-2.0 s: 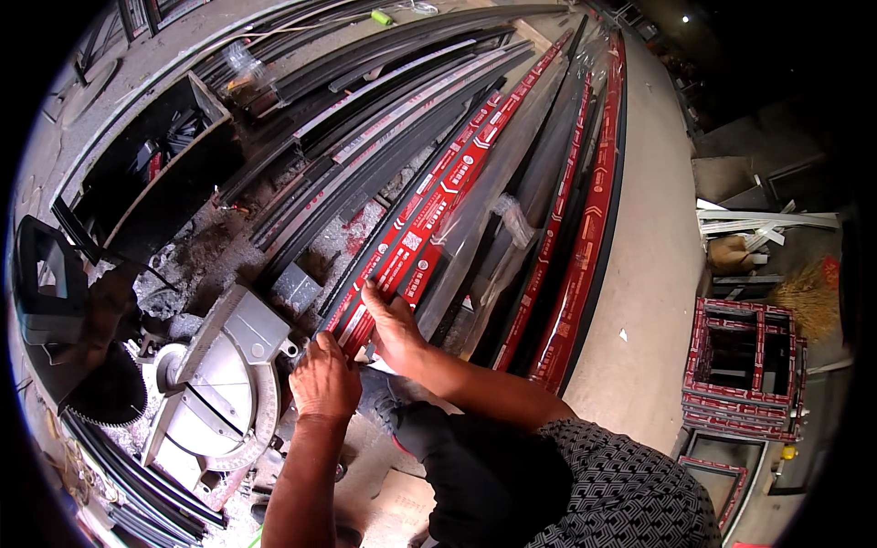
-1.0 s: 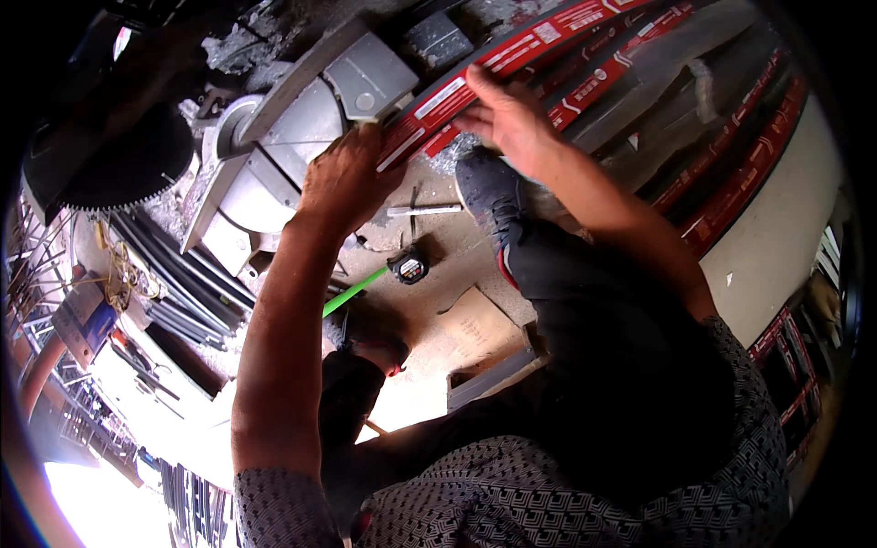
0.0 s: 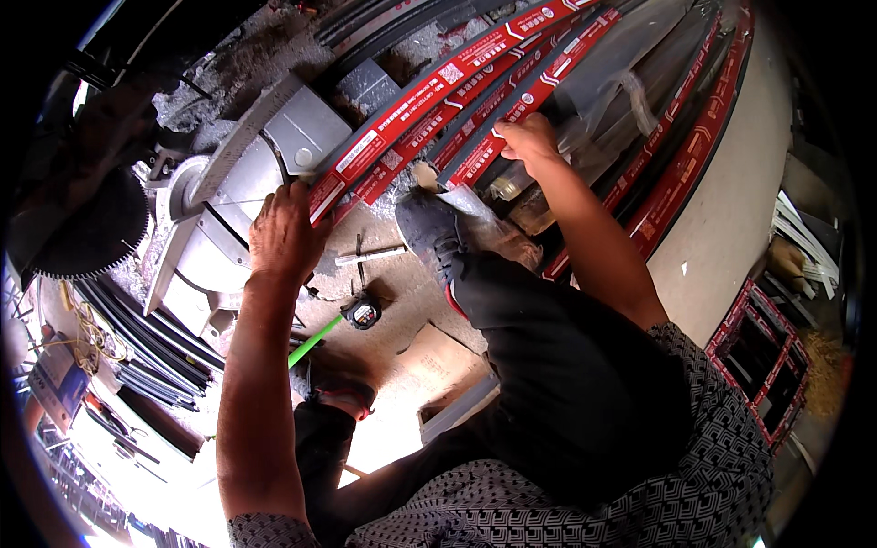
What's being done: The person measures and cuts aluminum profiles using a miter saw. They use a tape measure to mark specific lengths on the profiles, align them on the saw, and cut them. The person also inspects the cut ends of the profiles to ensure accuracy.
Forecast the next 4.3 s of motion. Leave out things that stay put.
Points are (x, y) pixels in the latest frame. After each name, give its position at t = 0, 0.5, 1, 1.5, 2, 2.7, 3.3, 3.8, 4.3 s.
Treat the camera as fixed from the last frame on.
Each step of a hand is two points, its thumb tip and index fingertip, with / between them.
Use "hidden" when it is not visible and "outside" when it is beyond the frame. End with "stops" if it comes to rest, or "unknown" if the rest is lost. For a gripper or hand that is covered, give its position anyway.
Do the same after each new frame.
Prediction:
short aluminum profile with red film: (534, 93) (519, 93) (520, 102) (494, 123) (495, 128) (487, 119) outside hidden hidden
left hand: (324, 218)/(305, 190) (333, 222)/(314, 200) (335, 223)/(315, 204) (410, 210)/(371, 182) (415, 243)/(393, 237) (356, 312)/(327, 280) (276, 432)/(253, 408) (268, 449)/(237, 414) (253, 429)/(228, 396)
right hand: (494, 122)/(500, 126) (488, 114)/(500, 121) (494, 120)/(487, 114) (462, 149)/(458, 139) (472, 133)/(463, 131) (520, 49)/(523, 67) unknown

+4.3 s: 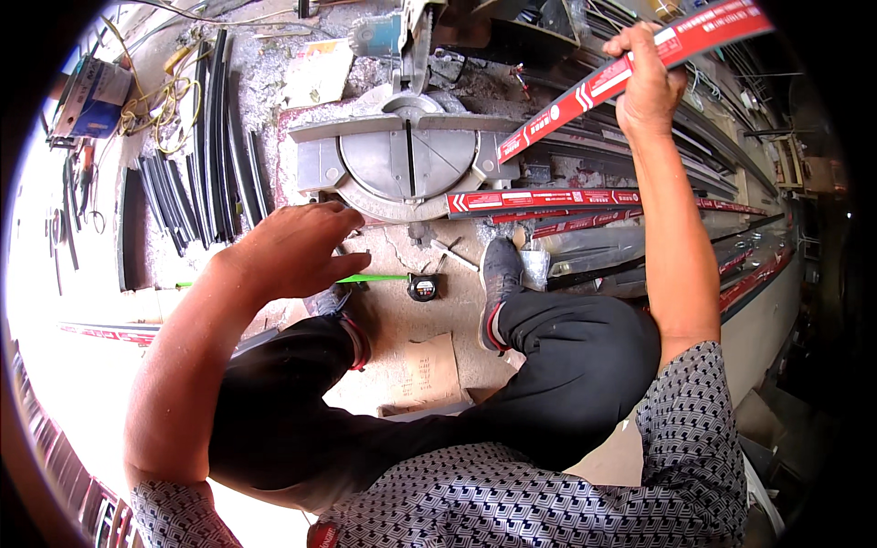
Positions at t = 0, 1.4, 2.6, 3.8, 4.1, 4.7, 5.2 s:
short aluminum profile with red film: (633, 66) (445, 157) (352, 173) (327, 178) stops
tape measure with green blade: (423, 286) (423, 286) (423, 286) (423, 286) (421, 287) (422, 295) (437, 273)
left hand: (362, 259)/(353, 226) (451, 230)/(435, 191) (245, 206)/(245, 190) (249, 188)/(256, 171) (249, 187)/(261, 163) (255, 189)/(266, 163) (257, 190)/(267, 165)
right hand: (636, 29)/(637, 35) (609, 138)/(599, 129) (464, 145)/(456, 148) (420, 180)/(418, 192) (410, 286)/(414, 272) (421, 311)/(411, 280) (431, 280)/(422, 259)

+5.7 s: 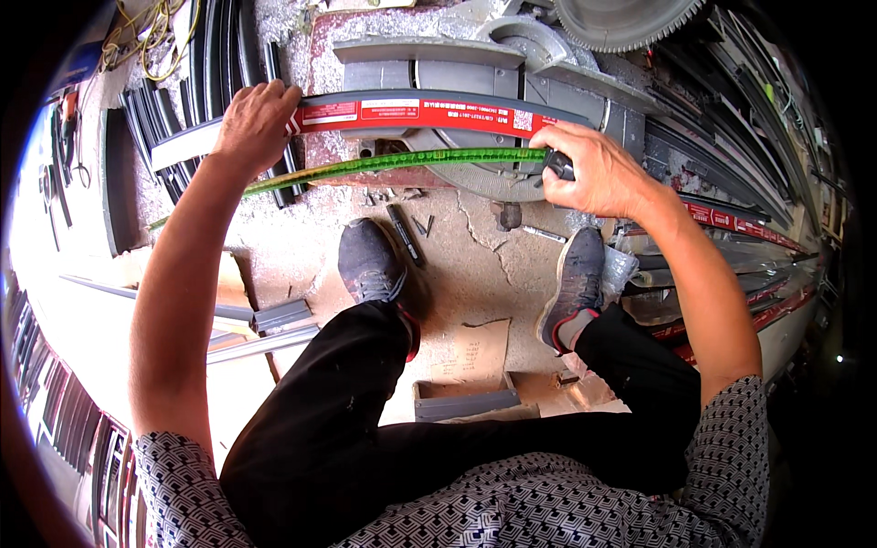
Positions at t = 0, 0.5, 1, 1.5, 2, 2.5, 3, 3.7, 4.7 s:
short aluminum profile with red film: (381, 110) (381, 111) (350, 112) (349, 106) (354, 105) (354, 108) (353, 106) (355, 106) (389, 102)
tape measure with green blade: (559, 163) (566, 141) (566, 129) (569, 120) (572, 120) (571, 118) (567, 113) (566, 117) (599, 132)
left hand: (280, 126)/(295, 94) (294, 136)/(297, 97) (321, 132)/(305, 94) (337, 137)/(333, 94) (338, 129)/(332, 100) (336, 129)/(335, 96) (336, 129)/(336, 97) (332, 124)/(332, 94) (310, 130)/(322, 88)
right hand: (554, 176)/(543, 147) (558, 153)/(546, 130) (559, 143)/(551, 126) (561, 131)/(554, 122) (562, 131)/(556, 122) (563, 128)/(558, 122) (554, 119)/(558, 123) (548, 126)/(558, 133) (582, 137)/(594, 138)

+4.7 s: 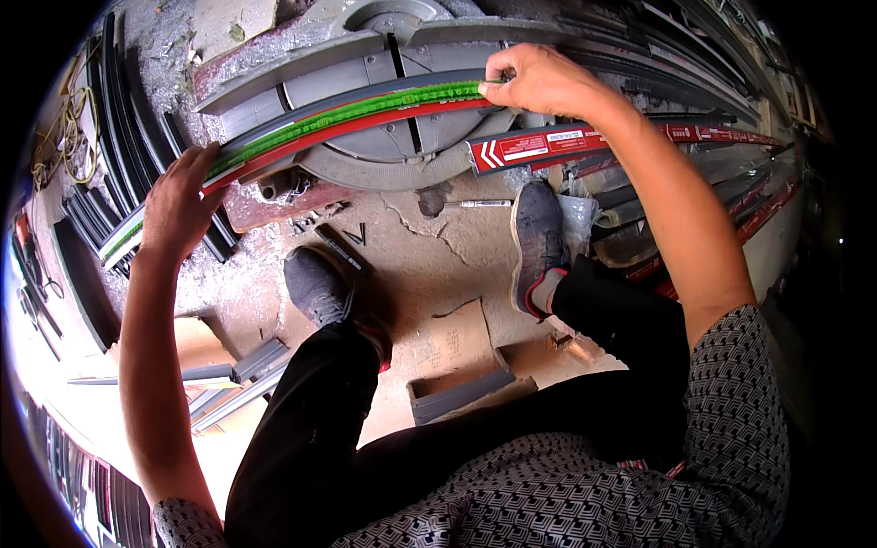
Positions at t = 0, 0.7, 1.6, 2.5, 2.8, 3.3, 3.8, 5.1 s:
short aluminum profile with red film: (281, 130) (289, 127) (299, 120) (319, 112) (317, 113) (311, 114) stops
tape measure with green blade: (503, 79) (507, 83) (504, 84) (500, 83) (503, 84) (505, 84) (537, 87) (537, 87)
white marker pen: (485, 203) (485, 203) (485, 203) (485, 203) (485, 203) (485, 203) (485, 203) (574, 167)
left hand: (217, 187)/(214, 143) (216, 184)/(213, 145) (282, 178)/(291, 119) (481, 151)/(469, 92) stops
right hand: (484, 92)/(502, 88) (487, 95)/(501, 84) (480, 96)/(501, 88) (476, 95)/(495, 87) (492, 93)/(500, 93) (490, 93)/(503, 87) (539, 120)/(536, 131) (574, 157)/(573, 171)

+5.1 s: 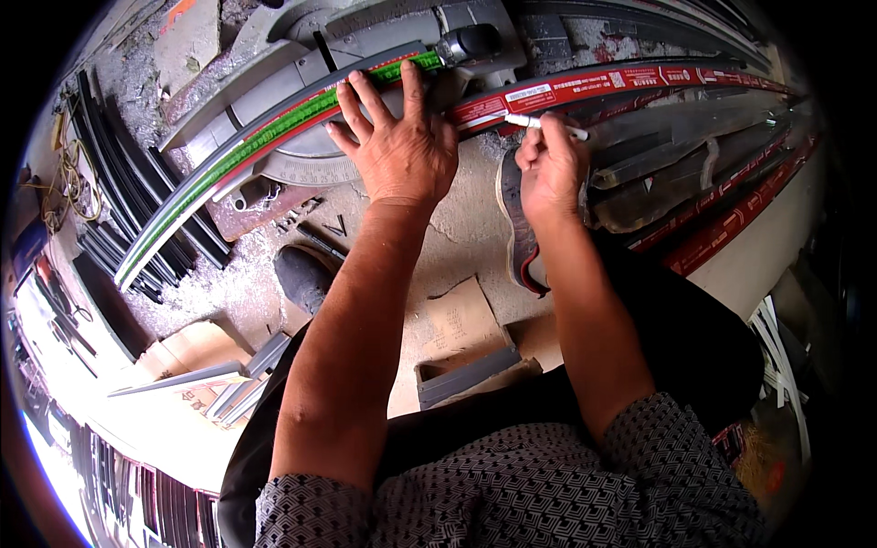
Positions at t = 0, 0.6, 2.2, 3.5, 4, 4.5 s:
white marker pen: (545, 126) (439, 6) hidden (423, 25) stops
right hand: (543, 115)/(545, 131) (426, 4)/(435, 3) unknown

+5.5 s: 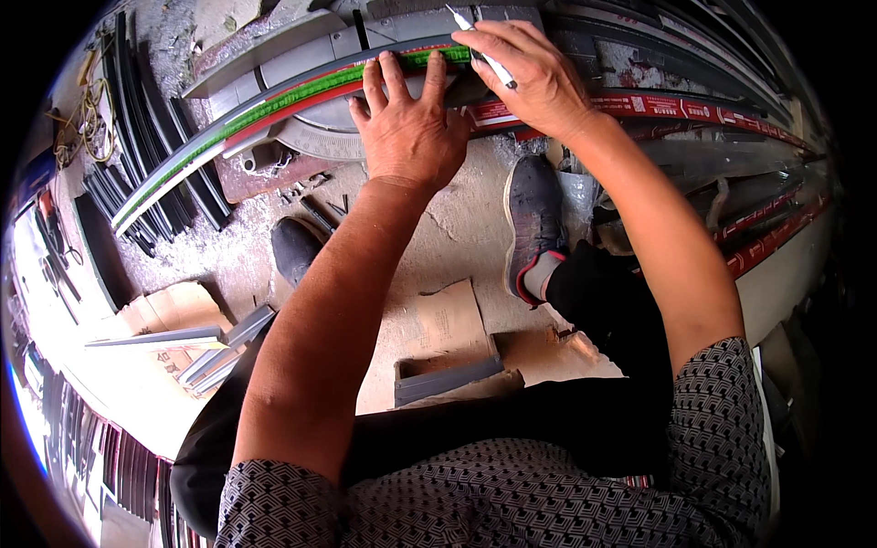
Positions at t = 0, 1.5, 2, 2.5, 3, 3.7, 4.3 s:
tape measure with green blade: (482, 58) hidden (479, 61) (481, 75) (476, 87) (525, 210) (525, 210)
white marker pen: (484, 51) hidden (482, 54) (482, 67) (504, 89) (554, 175) (473, 204)
small marker cap: hidden hidden hidden (406, 147) (388, 141) (393, 200) (390, 246)
left hand: (459, 110)/(437, 56) (436, 204)/(438, 188) (467, 201)/(456, 188) (418, 147)/(397, 135) (401, 144)/(383, 135) (421, 204)/(399, 181) (388, 271)/(365, 258)

